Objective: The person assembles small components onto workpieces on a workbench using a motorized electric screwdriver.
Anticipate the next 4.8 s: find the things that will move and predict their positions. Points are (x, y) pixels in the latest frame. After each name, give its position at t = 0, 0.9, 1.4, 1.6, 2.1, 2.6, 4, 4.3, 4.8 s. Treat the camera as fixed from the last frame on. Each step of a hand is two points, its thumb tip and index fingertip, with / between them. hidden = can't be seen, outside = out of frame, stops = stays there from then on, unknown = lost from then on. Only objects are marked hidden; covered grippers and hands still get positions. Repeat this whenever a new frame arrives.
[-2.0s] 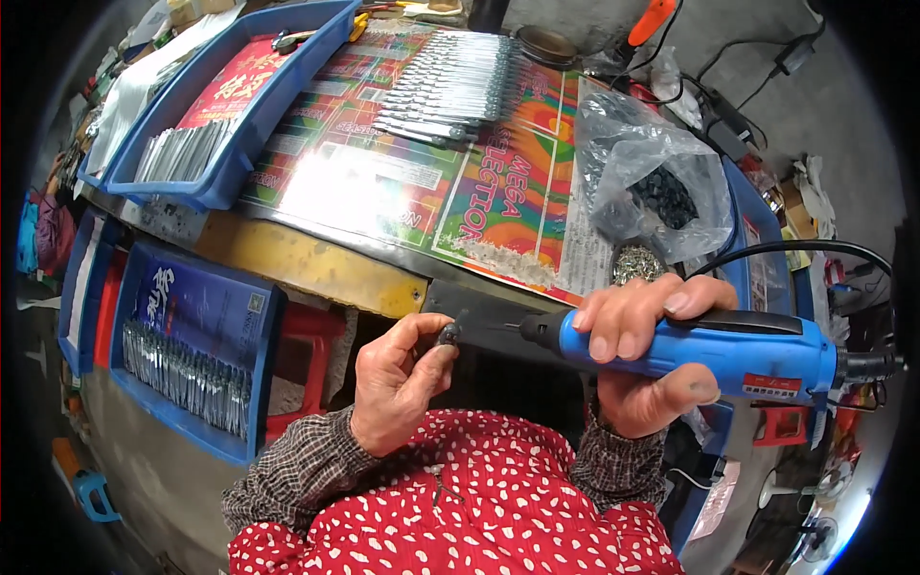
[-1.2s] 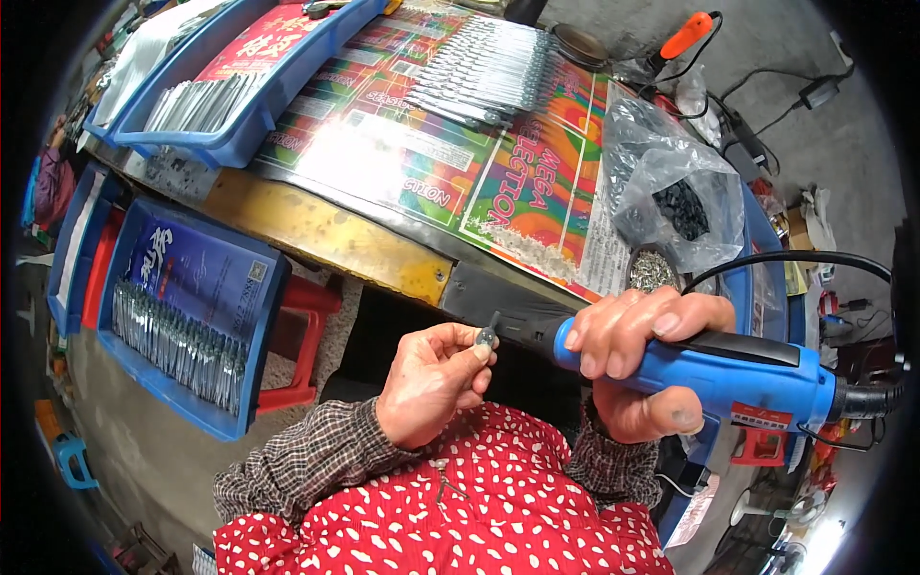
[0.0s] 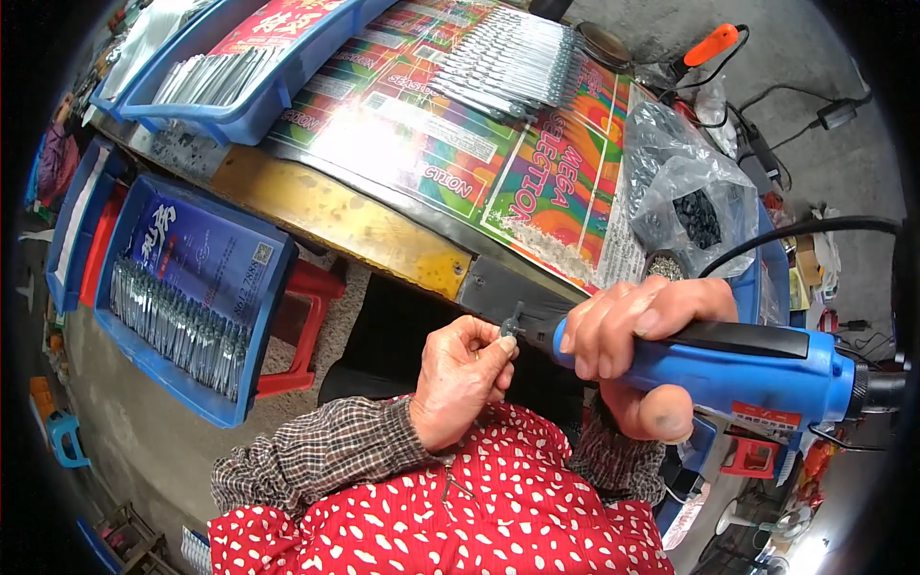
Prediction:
blue electric screwdriver: (714, 367) (710, 369) (703, 360) (700, 360) (705, 351) (741, 344) (739, 305) (734, 309) (750, 308)
silver drawing compass with dark head: (510, 328) (511, 327) (510, 327) (510, 328) (508, 326) (457, 264) (340, 133) stops
left hand: (511, 337)/(508, 347) (514, 335)/(511, 347) (514, 338)/(511, 347) (515, 338)/(511, 350) (513, 334)/(509, 345) (445, 277)/(450, 263) (535, 112)/(543, 96) (537, 116)/(546, 104) (530, 101)/(541, 90)
right hand: (658, 455)/(663, 314) (659, 449)/(636, 296) (653, 443)/(633, 287) (608, 433)/(612, 291) (640, 407)/(624, 275) (708, 373)/(709, 290) (707, 308)/(706, 273) (700, 306)/(703, 276) (722, 302)/(720, 269)

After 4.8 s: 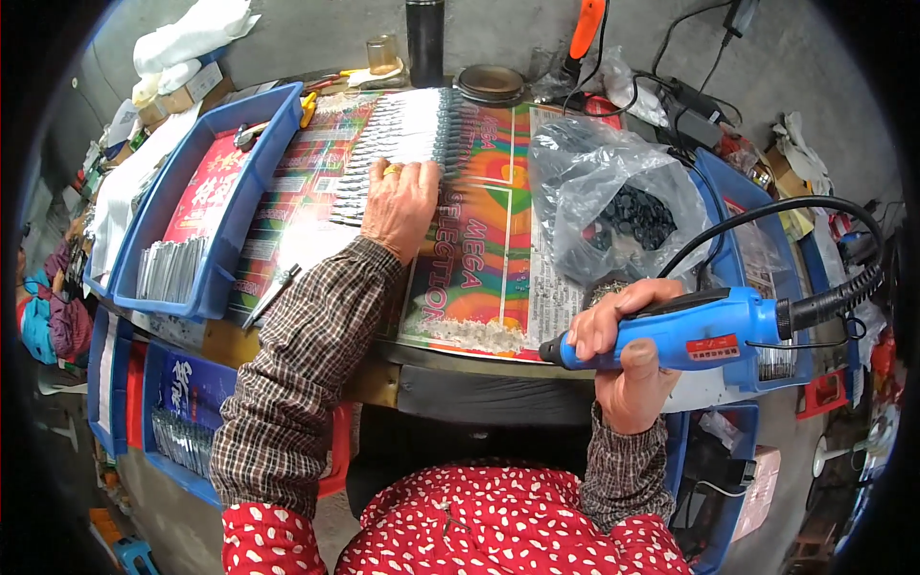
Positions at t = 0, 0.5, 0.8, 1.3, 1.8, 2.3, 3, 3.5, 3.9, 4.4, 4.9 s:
blue electric screwdriver: (673, 332) (667, 300) (658, 294) (666, 328) (661, 353) (661, 351) (679, 311) (650, 283) (669, 336) (675, 359) (674, 362)
silver drawing compass with dark head: hidden (419, 189) (417, 245) (459, 361) (482, 374) (490, 368) hidden hidden hidden hidden (492, 380)
left hand: (424, 189)/(426, 175) (409, 200)/(410, 186) (415, 256)/(425, 232) (464, 362)/(465, 349) (469, 388)/(470, 377) (470, 380)/(479, 359) (465, 392)/(477, 368) stops
right hand: (620, 348)/(631, 297) (635, 287)/(641, 257) (619, 283)/(633, 250) (669, 341)/(645, 278) (698, 387)/(651, 302) (697, 390)/(648, 303) (664, 313)/(664, 264) (619, 277)/(628, 237) (663, 356)/(657, 284) (693, 401)/(666, 311) (702, 403)/(665, 314)

